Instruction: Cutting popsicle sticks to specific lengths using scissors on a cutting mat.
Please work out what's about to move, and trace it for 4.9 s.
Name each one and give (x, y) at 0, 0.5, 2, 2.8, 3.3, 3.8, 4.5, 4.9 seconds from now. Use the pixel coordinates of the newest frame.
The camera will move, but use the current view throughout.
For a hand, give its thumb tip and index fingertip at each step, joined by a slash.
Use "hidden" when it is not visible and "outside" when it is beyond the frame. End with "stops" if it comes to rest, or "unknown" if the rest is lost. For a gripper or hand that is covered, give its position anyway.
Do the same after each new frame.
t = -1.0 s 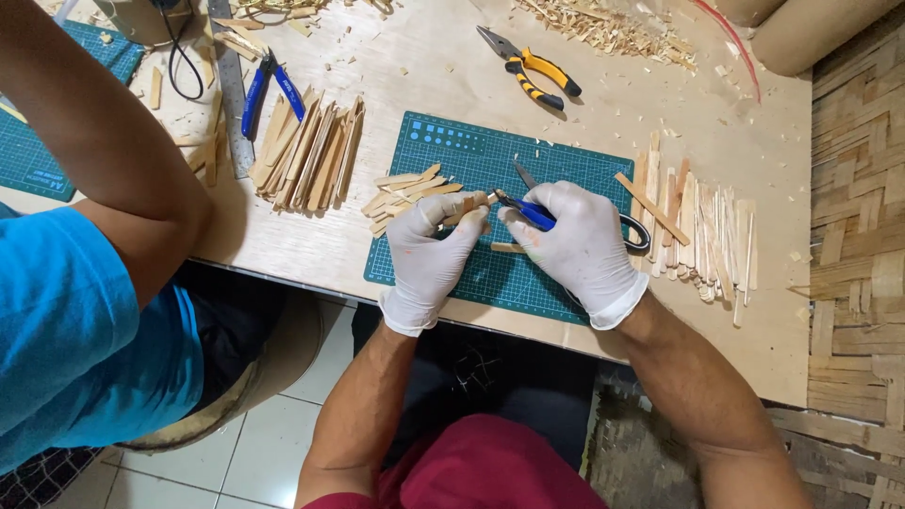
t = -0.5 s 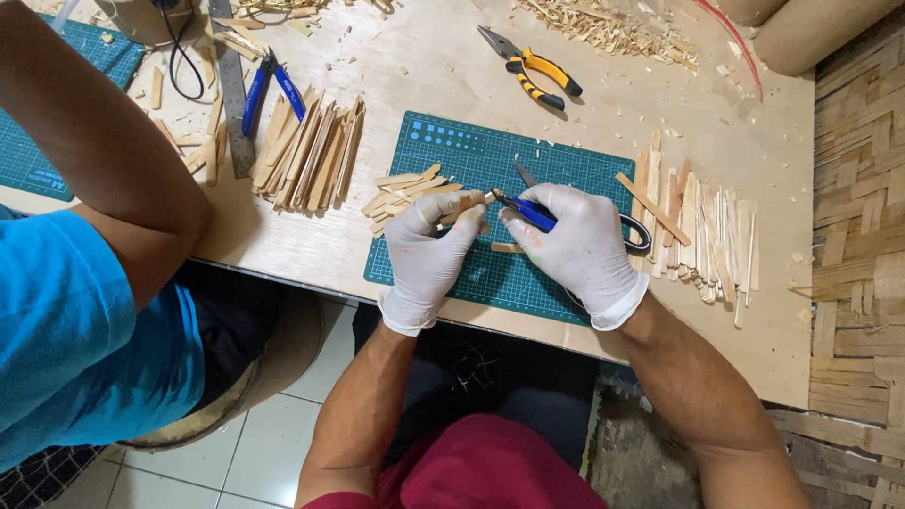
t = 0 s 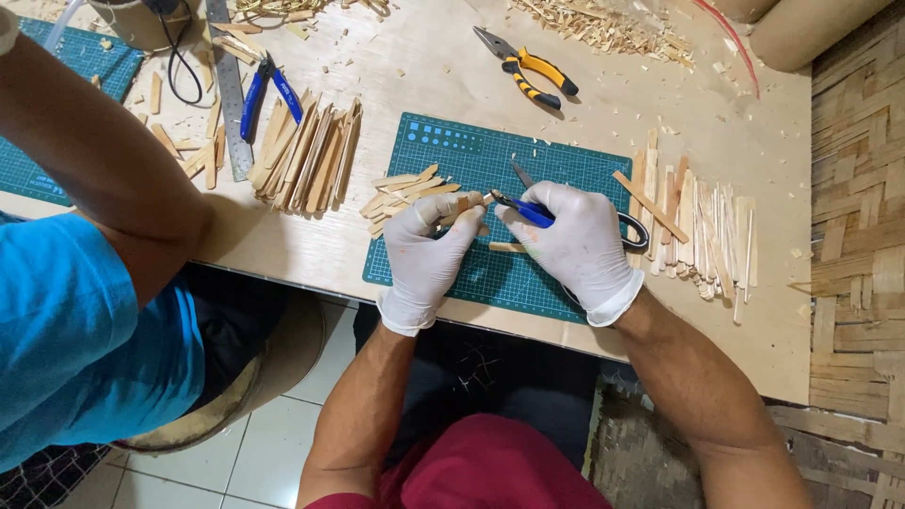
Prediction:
blue-handled flush cutters: (525, 209) (524, 208) (554, 178) stops
small stack of short popsicle sticks: (468, 204) (472, 204) (450, 172) (491, 213) (488, 225) (553, 175) (548, 168) (564, 149)
pile of cut popsicle stick pieces: (403, 195) (403, 195) (403, 195) (403, 195) (403, 195) (403, 195) (410, 157) (417, 184)
left hand: (483, 211)/(475, 192) (483, 213)/(475, 195) (448, 180)/(474, 172) (493, 214)/(512, 192) (491, 201)/(511, 186) (477, 213)/(463, 174) (409, 168)/(397, 129) (498, 242)/(489, 238)
right hand: (506, 213)/(523, 207) (506, 206)/(527, 214) (614, 273)/(633, 231) (486, 242)/(486, 168) (486, 248)/(482, 189) (530, 204)/(557, 140) (531, 199)/(553, 133) (536, 179)/(574, 113)

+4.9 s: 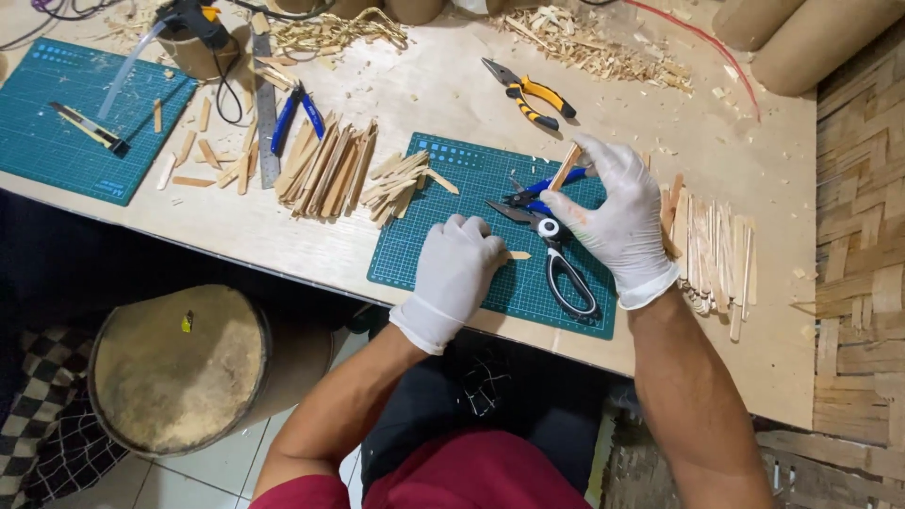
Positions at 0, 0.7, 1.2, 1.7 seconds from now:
small stack of short popsicle sticks: (563, 168) (539, 187) (518, 185) (453, 155)
left hand: (505, 257)/(496, 253) (468, 196)/(463, 196) (519, 200)/(519, 189) (460, 167)/(469, 149)
right hand: (537, 197)/(571, 135) (524, 219)/(541, 153) (517, 237)/(543, 151) (584, 247)/(594, 210)

